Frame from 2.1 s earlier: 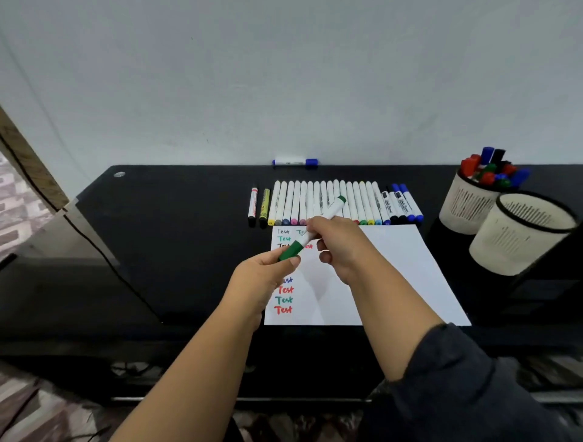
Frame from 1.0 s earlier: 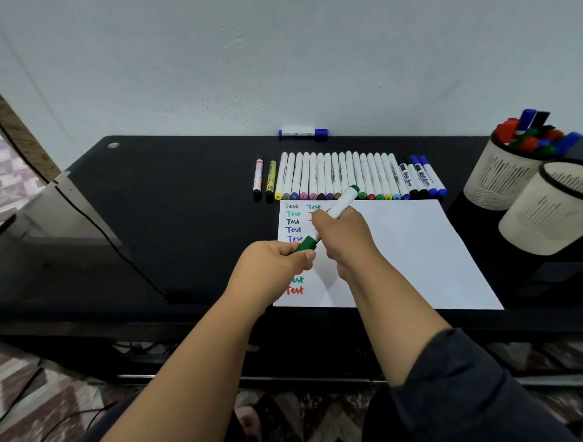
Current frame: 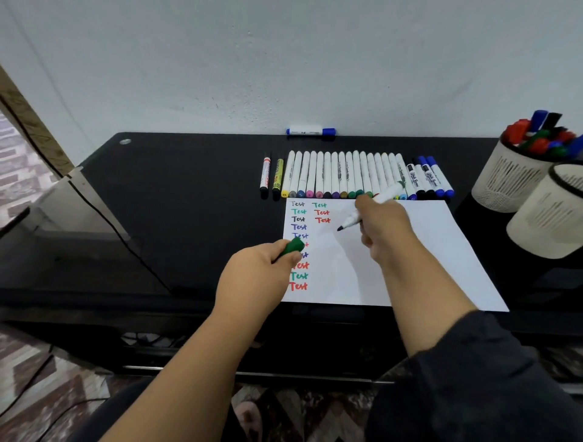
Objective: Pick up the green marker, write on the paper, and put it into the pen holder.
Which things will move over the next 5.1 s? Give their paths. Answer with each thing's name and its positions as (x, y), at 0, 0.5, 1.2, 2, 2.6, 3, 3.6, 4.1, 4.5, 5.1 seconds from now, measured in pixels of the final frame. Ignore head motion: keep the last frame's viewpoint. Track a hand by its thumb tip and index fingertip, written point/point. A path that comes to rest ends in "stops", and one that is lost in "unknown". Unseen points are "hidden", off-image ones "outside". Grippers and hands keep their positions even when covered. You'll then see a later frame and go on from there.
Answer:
green whiteboard marker: (370, 207) (362, 197) (350, 207) (352, 208) (355, 207) (358, 207) (364, 198) (340, 211) (342, 208) (337, 202)
left hand: (296, 247)/(291, 234) (293, 220)/(286, 208) (294, 218)/(287, 209) (294, 219)/(286, 209) (295, 221)/(288, 210) (296, 221)/(288, 210) (306, 227)/(301, 213) (313, 233)/(313, 217) (314, 231)/(313, 217) (311, 218)/(315, 207)
right hand: (358, 203)/(359, 209) (336, 191)/(339, 198) (327, 200)/(340, 210) (333, 207)/(347, 213) (339, 210)/(352, 212) (344, 208)/(356, 211) (335, 195)/(360, 203) (331, 188)/(324, 207) (333, 199)/(339, 207) (330, 184)/(324, 204)

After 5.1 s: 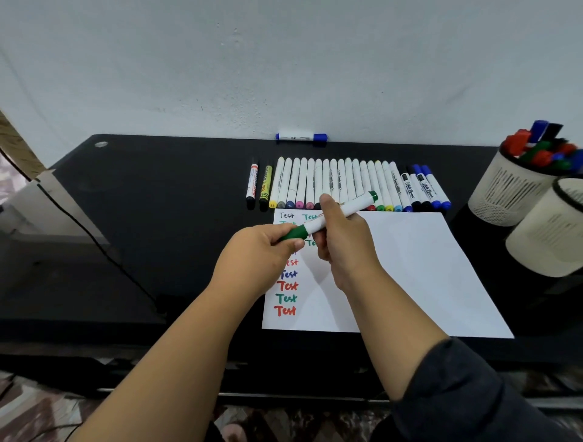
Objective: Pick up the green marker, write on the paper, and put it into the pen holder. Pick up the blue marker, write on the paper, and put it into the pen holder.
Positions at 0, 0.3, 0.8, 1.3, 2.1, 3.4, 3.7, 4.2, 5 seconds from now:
green whiteboard marker: (329, 218) (326, 216) (423, 175) (579, 147) (548, 132) (533, 145) hidden hidden hidden
left hand: (301, 235)/(305, 223) (307, 235)/(307, 228) (392, 191)/(388, 171) (428, 206)/(403, 175) (405, 215)/(387, 184) (405, 216)/(386, 185) (408, 213)/(384, 182) (333, 185)/(316, 160) (316, 189)/(306, 161)
right hand: (322, 197)/(315, 219) (337, 213)/(342, 193) (432, 177)/(424, 161) (576, 144)/(563, 130) (537, 130)/(542, 127) (532, 147)/(533, 136) (532, 132)/(536, 131) (407, 120)/(409, 119) (313, 141)/(304, 129)

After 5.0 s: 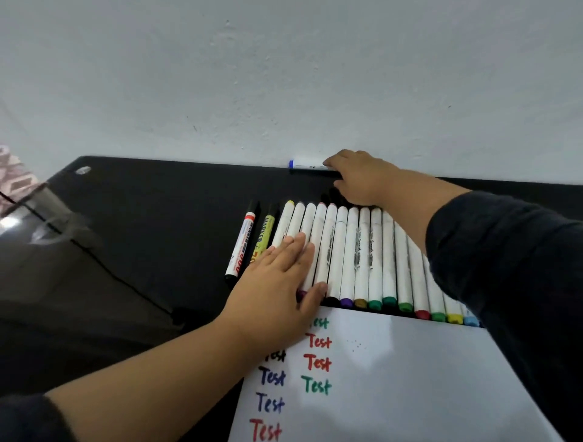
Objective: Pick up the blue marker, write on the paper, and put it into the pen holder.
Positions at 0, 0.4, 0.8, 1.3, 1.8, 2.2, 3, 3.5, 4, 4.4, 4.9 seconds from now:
blue whiteboard marker: (321, 165) (324, 172) (333, 181) (344, 192) (351, 263) (359, 408) outside outside (382, 406) (388, 398) (361, 389)
left hand: (329, 275)/(317, 224) (327, 275)/(318, 224) (325, 275)/(315, 227) (328, 279)/(315, 230) (361, 385)/(349, 335) outside outside outside outside outside/(230, 376) (237, 419)/(235, 357)
right hand: (336, 177)/(326, 158) (344, 178)/(331, 164) (354, 181)/(337, 169) (358, 207)/(349, 189) (338, 291)/(350, 290) (346, 424)/outside (309, 427)/outside (327, 434)/outside (350, 392)/(341, 418) (340, 375)/(365, 418) (313, 371)/(340, 401)

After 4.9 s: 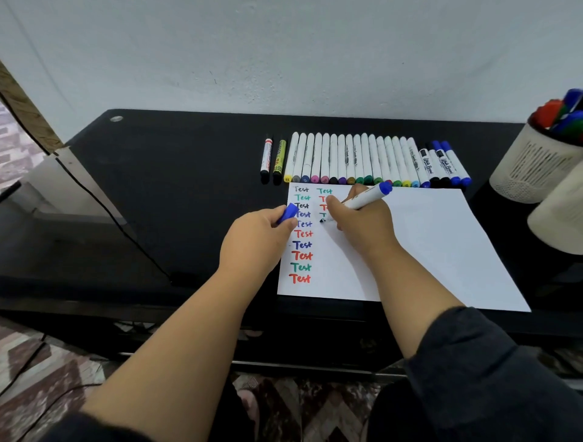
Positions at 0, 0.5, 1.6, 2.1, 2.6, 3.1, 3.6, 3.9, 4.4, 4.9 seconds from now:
blue whiteboard marker: (357, 202) (365, 202) (368, 202) (382, 196) (361, 204) (361, 205) (357, 204) (353, 198) (397, 186) outside
left hand: (293, 213)/(283, 196) (296, 218)/(285, 200) (298, 221)/(289, 201) (317, 229)/(313, 209) (318, 223)/(312, 198) (321, 221)/(316, 206) (318, 215)/(313, 200) (320, 218)/(314, 203) (383, 180)/(374, 171) (446, 170)/(418, 145)
right hand: (330, 196)/(346, 207) (342, 200)/(359, 208) (351, 202)/(365, 208) (350, 191)/(373, 199) (346, 174)/(342, 195) (344, 196)/(356, 202) (340, 189)/(343, 199) (368, 175)/(366, 186) (406, 190)/(389, 166) (576, 129)/(580, 114)

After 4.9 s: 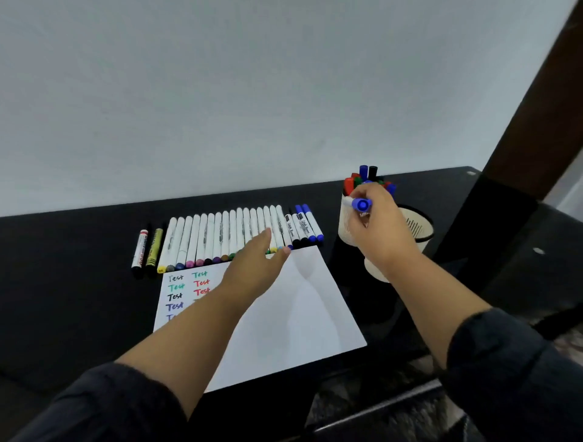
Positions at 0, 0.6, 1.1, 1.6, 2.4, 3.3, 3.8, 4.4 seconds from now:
blue whiteboard marker: (359, 203) (367, 182) (359, 187) (361, 190) (359, 199) stops
blue whiteboard marker: (312, 222) (312, 222) (312, 222) (312, 222) (315, 221) (300, 241) (241, 277) (222, 296)
left hand: (286, 243)/(268, 223) (290, 256)/(272, 232) (289, 256)/(272, 231) (289, 255)/(272, 230) (288, 254)/(272, 229) (276, 249)/(259, 218) (215, 301)/(203, 274) (187, 320)/(182, 290)
right hand: (349, 207)/(348, 198) (358, 187)/(363, 180) (353, 188)/(358, 172) (353, 181)/(355, 180) (326, 241)/(317, 231) (318, 233)/(311, 236) (244, 257)/(240, 269) (195, 280)/(207, 291)

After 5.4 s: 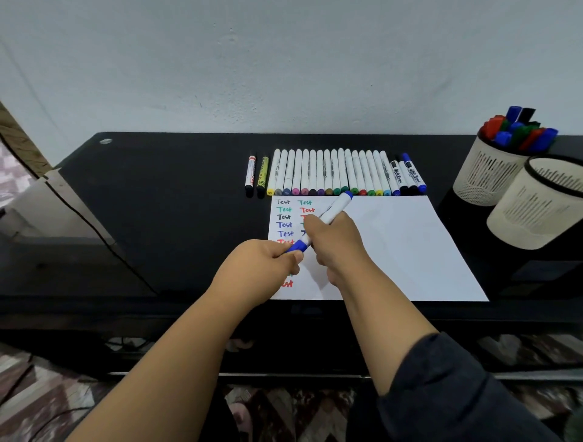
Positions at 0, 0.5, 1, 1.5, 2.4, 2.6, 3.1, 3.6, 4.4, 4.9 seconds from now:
blue whiteboard marker: (321, 222) (346, 205) (340, 220) (340, 223) (347, 221) (349, 221) (355, 217) (329, 224) (329, 223) (328, 213)
left hand: (297, 249)/(299, 268) (285, 243)/(274, 226) (278, 234)/(268, 216) (279, 233)/(269, 215) (281, 234)/(272, 216) (282, 234)/(272, 217) (286, 238)/(278, 220) (297, 244)/(297, 223) (297, 234)/(297, 224) (301, 227)/(299, 215)
right hand: (313, 217)/(317, 223) (323, 195)/(323, 209) (319, 212)/(333, 224) (320, 217)/(338, 227) (331, 219)/(345, 227) (334, 218)/(348, 225) (336, 215)/(350, 221) (306, 212)/(324, 226) (319, 213)/(329, 218) (333, 189)/(330, 208)

